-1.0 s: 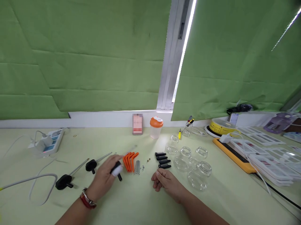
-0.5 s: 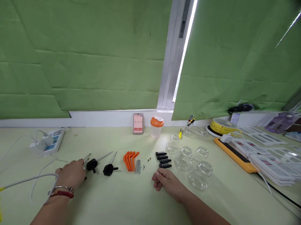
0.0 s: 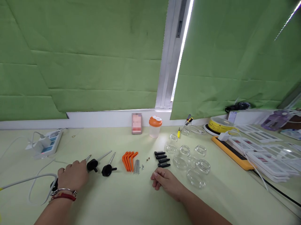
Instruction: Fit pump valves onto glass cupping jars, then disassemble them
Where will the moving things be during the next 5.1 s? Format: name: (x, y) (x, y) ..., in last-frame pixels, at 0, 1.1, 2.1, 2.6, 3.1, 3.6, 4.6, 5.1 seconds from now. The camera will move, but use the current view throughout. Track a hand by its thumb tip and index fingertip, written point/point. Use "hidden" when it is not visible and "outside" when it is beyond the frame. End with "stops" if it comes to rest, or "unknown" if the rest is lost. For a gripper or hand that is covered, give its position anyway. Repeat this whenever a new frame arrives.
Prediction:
black pump handle with metal rod: (107, 170) (112, 169) (128, 183) (130, 185) (130, 184) (131, 184) (129, 186) (130, 182)
left hand: (82, 172)/(86, 169) (115, 170)/(117, 162) (122, 189)/(133, 182) (124, 191)/(133, 187) (127, 189)/(134, 185) (128, 189)/(135, 184) (131, 198)/(139, 185) (133, 180)/(138, 177)
right hand: (154, 172)/(154, 180) (150, 170)/(147, 159) (159, 179)/(156, 179) (157, 178)/(158, 177) (155, 178)/(157, 175) (155, 176)/(157, 175) (155, 178)/(154, 177) (154, 177)/(154, 175)

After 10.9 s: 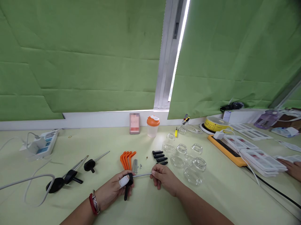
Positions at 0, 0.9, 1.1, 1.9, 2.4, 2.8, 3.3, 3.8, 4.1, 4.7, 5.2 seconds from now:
black pump handle with metal rod: (129, 180) (127, 185) (116, 169) (98, 165) (102, 167) stops
black pump handle with metal rod: (90, 165) (90, 165) (90, 165) (91, 165) (91, 165) (90, 159) (127, 197) (127, 195) (127, 194) (126, 190) (128, 187)
left hand: (130, 175)/(135, 175) (133, 189)/(135, 182) (121, 170)/(121, 164) (99, 161)/(98, 162) (88, 168)/(93, 160) (92, 159)/(91, 154) (130, 201)/(134, 195) (131, 200)/(134, 193) (131, 198)/(133, 192) (133, 194)/(130, 190) (136, 189)/(135, 186)
right hand: (152, 172)/(153, 176) (151, 172)/(152, 177) (151, 171)/(152, 178) (150, 173)/(152, 178) (150, 174)/(152, 178) (150, 174)/(152, 177) (149, 176)/(152, 177) (151, 165)/(148, 162) (150, 160)/(147, 162) (156, 175)/(154, 178) (154, 174)/(153, 172)

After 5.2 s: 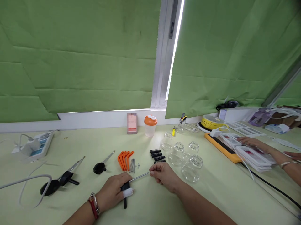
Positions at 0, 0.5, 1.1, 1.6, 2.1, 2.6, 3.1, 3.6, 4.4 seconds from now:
right hand: (151, 173)/(151, 172) (151, 174)/(150, 173) (150, 173)/(151, 175) (149, 169)/(152, 178) (149, 172)/(151, 173) (150, 169)/(151, 177) (150, 172)/(151, 176) (150, 174)/(150, 174) (150, 174)/(150, 174)

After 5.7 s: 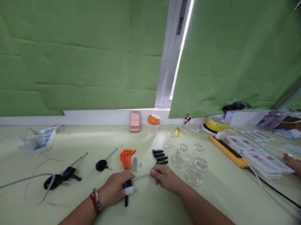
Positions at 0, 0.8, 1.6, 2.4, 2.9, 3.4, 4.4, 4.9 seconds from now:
black pump handle with metal rod: (127, 184) (127, 185) (127, 185) (121, 177) (89, 160) (90, 163) (88, 165) (88, 165)
left hand: (135, 188)/(135, 184) (135, 189)/(135, 183) (135, 189)/(136, 183) (126, 177)/(129, 170) (92, 158)/(90, 158) (93, 163)/(91, 164) outside/(156, 194) outside/(153, 188)
right hand: (152, 171)/(153, 177) (151, 172)/(153, 178) (152, 175)/(152, 176) (152, 172)/(152, 176) (151, 174)/(152, 176) (151, 175)/(152, 177) outside/(127, 198) (144, 201)/(138, 199)

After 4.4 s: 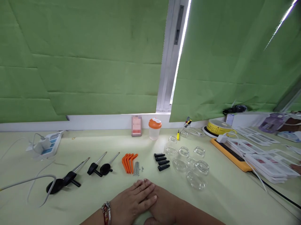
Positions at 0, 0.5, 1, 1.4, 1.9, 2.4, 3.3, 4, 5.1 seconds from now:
black plastic valve tube: (164, 167) (164, 167) (162, 167) (152, 190) (140, 189) (136, 190) (138, 195) (138, 196) (138, 191)
left hand: outside/(158, 197) outside/(155, 191) outside/(158, 200) (144, 216)/(152, 188) (145, 197)/(145, 194) (142, 193)/(139, 191) (143, 200)/(141, 196) (144, 189)/(141, 196) (143, 194)/(144, 190)
right hand: outside/(130, 200) (146, 204)/(140, 203) (166, 169)/(164, 174) (154, 192)/(153, 193) (145, 198)/(144, 193) (167, 167)/(162, 166) (160, 174)/(151, 169) (160, 173)/(157, 171) (162, 172)/(160, 167)

